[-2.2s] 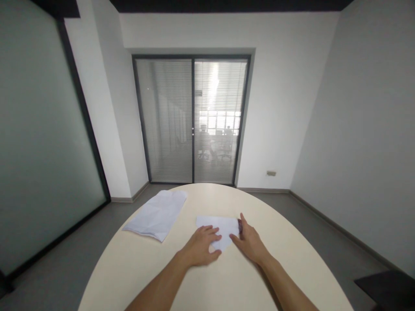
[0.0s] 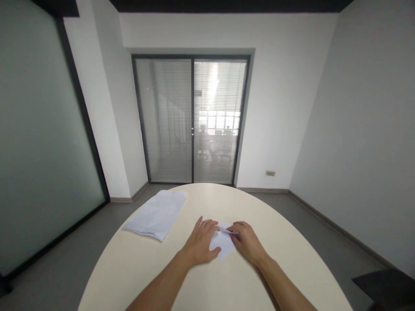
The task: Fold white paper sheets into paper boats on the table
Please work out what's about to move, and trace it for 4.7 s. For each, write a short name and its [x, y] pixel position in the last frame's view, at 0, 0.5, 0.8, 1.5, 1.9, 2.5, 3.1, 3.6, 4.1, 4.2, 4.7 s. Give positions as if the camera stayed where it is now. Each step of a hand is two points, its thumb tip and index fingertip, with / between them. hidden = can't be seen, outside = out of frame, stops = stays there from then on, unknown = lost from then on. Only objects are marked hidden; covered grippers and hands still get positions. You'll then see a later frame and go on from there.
folded white paper sheet: [221, 238] [220, 239] [220, 238] [221, 235] [221, 234] [219, 233] [219, 232] [219, 230] [217, 228] stops
left hand: [219, 251]/[221, 233] [219, 250]/[222, 232] [219, 249]/[221, 235] [219, 244]/[220, 237] [218, 244]/[220, 231] [217, 241]/[213, 225] [217, 242]/[218, 229] [219, 243]/[220, 230] [220, 246]/[220, 231] [219, 245]/[220, 233] [216, 238]/[220, 235]
right hand: [234, 235]/[226, 231] [232, 238]/[223, 235] [231, 237]/[222, 231] [226, 241]/[220, 239] [229, 241]/[223, 239] [225, 241]/[227, 225] unknown

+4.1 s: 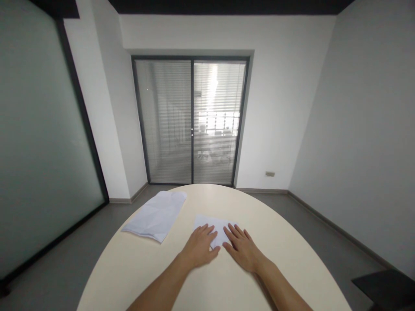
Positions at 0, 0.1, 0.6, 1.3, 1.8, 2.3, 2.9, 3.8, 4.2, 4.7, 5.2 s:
left hand: [218, 248]/[219, 234] [218, 247]/[219, 235] [215, 241]/[219, 237] [214, 237]/[218, 234] [210, 235]/[215, 231] [204, 230]/[207, 229] [201, 229]/[204, 228] [209, 234]/[208, 229] [215, 247]/[218, 239] [214, 236]/[214, 232] [217, 257]/[218, 239]
right hand: [224, 243]/[224, 228] [224, 244]/[224, 228] [225, 244]/[222, 231] [227, 236]/[221, 235] [233, 236]/[225, 231] [234, 232]/[229, 233] [235, 233]/[231, 231] [237, 236]/[234, 236] [234, 241]/[231, 237] [233, 234]/[231, 236] [228, 251]/[225, 238]

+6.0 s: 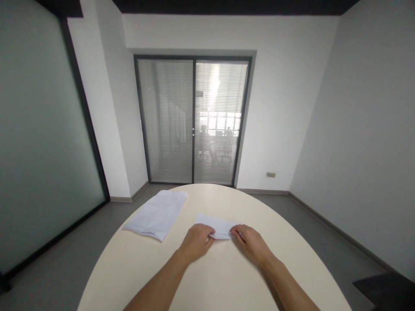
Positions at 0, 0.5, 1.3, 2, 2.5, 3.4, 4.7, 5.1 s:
folded white paper sheet: [219, 228] [220, 227] [223, 237] [218, 237] [224, 228] [226, 227] stops
left hand: [213, 238]/[216, 233] [210, 228]/[211, 224] [207, 228]/[211, 218] [218, 245]/[221, 235] [217, 242]/[220, 240] stops
right hand: [234, 233]/[230, 234] [234, 230]/[230, 232] [234, 233]/[236, 227] [233, 243]/[223, 236] [231, 244]/[226, 235] [224, 245]/[222, 240] stops

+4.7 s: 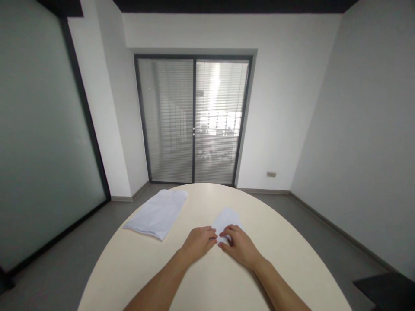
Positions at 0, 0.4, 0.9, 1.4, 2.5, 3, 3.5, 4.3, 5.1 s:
folded white paper sheet: [224, 225] [225, 225] [225, 224] [224, 223] [218, 240] [215, 234] [215, 231] stops
left hand: [216, 241]/[219, 239] [216, 243]/[218, 239] [215, 238]/[217, 238] [213, 237]/[215, 237] [211, 234]/[211, 234] [204, 230]/[205, 226] [209, 234]/[204, 221] [214, 240]/[207, 225] [212, 238]/[206, 226]
right hand: [222, 243]/[220, 237] [221, 241]/[220, 238] [222, 239]/[220, 240] [222, 238]/[220, 238] [229, 252]/[218, 241] [232, 257]/[222, 239] [236, 257]/[229, 243] [231, 240]/[230, 241] [228, 243]/[224, 247]

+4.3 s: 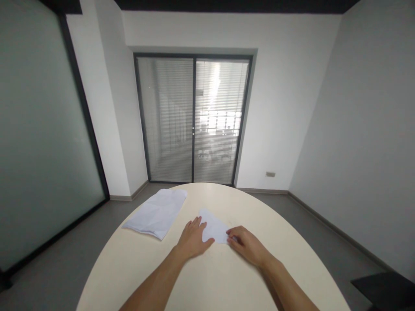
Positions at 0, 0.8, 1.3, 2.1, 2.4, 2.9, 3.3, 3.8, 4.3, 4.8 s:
folded white paper sheet: [213, 229] [212, 229] [208, 227] [217, 231] [219, 235] [218, 235] [218, 237] [219, 239] [219, 241] [219, 244]
left hand: [213, 239]/[206, 224] [211, 237]/[205, 225] [215, 239]/[202, 218] [211, 231]/[209, 225] [199, 227]/[205, 223] [199, 228]/[197, 216] [198, 231]/[198, 216] [197, 232]/[199, 221] [198, 232]/[199, 227] [198, 233]/[203, 231]
right hand: [230, 239]/[228, 240] [227, 242]/[223, 246] [224, 245]/[219, 250] [236, 233]/[236, 238] [238, 233]/[237, 236] [238, 234]/[241, 225] [239, 236]/[240, 226] [238, 237]/[239, 225] [238, 237]/[234, 227] [243, 240]/[234, 236]

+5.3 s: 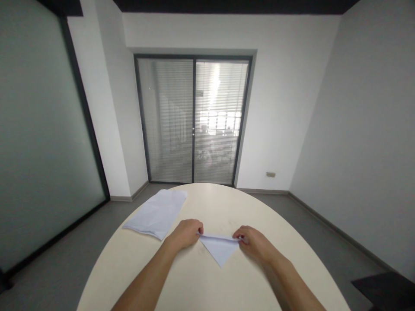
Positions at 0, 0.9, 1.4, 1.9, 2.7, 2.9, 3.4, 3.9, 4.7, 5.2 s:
folded white paper sheet: [221, 248] [221, 248] [222, 251] [224, 253] [217, 228] [217, 230] [216, 228] [216, 227] [221, 224] [222, 223]
left hand: [195, 235]/[202, 235] [195, 239]/[201, 236] [196, 242]/[198, 236] [199, 240]/[202, 237] [194, 219]/[199, 217] [196, 229]/[204, 223] [212, 238]/[211, 227] [209, 232]/[211, 232] [213, 239]/[217, 234] [214, 240]/[216, 230]
right hand: [246, 243]/[234, 240] [241, 241]/[239, 246] [242, 246]/[237, 240] [245, 249]/[242, 245] [241, 237]/[236, 238] [238, 243]/[230, 245] [224, 249]/[214, 247] [217, 246]/[209, 245] [220, 239]/[219, 242] [220, 239]/[218, 237]

